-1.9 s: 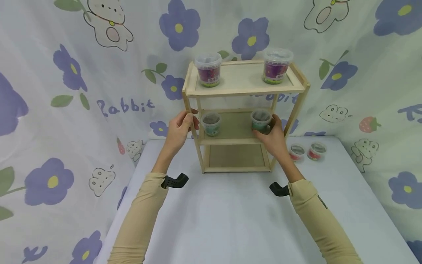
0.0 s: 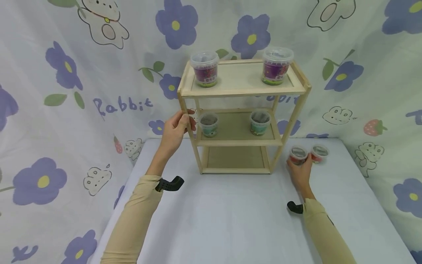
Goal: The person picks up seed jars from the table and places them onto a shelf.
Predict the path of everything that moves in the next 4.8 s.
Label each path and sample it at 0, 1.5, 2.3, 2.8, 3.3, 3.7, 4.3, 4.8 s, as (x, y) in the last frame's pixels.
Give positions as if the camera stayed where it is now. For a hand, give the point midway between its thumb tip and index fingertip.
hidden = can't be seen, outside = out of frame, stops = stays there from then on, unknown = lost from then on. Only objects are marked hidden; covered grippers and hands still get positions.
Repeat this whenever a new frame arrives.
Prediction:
small seed jar with red label: (298, 155) (297, 171) (255, 188) (227, 165) (219, 156) (215, 155) stops
right hand: (292, 156) (290, 169) (248, 187) (221, 165) (215, 157) (210, 155) (209, 156) (217, 158)

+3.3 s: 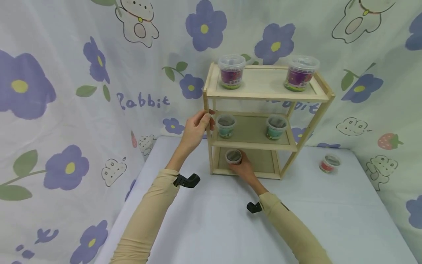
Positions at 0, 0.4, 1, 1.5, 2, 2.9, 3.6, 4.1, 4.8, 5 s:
small seed jar with red label: (329, 164) (329, 164) (329, 164) (329, 164) (329, 164) (329, 164) (333, 163) (332, 161) (332, 166) (330, 173)
right hand: (227, 158) (223, 156) (221, 157) (229, 159) (244, 169) (328, 177) (327, 162) (328, 160) (327, 166) (324, 172)

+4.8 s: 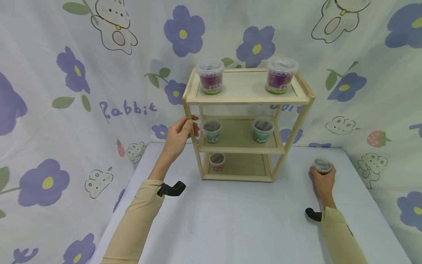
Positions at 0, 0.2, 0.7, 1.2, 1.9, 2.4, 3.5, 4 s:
small seed jar with red label: (322, 166) (320, 174) (302, 191) (269, 186) (255, 167) (255, 163) stops
right hand: (317, 166) (315, 172) (294, 189) (262, 184) (250, 166) (250, 162) (250, 163) (254, 171)

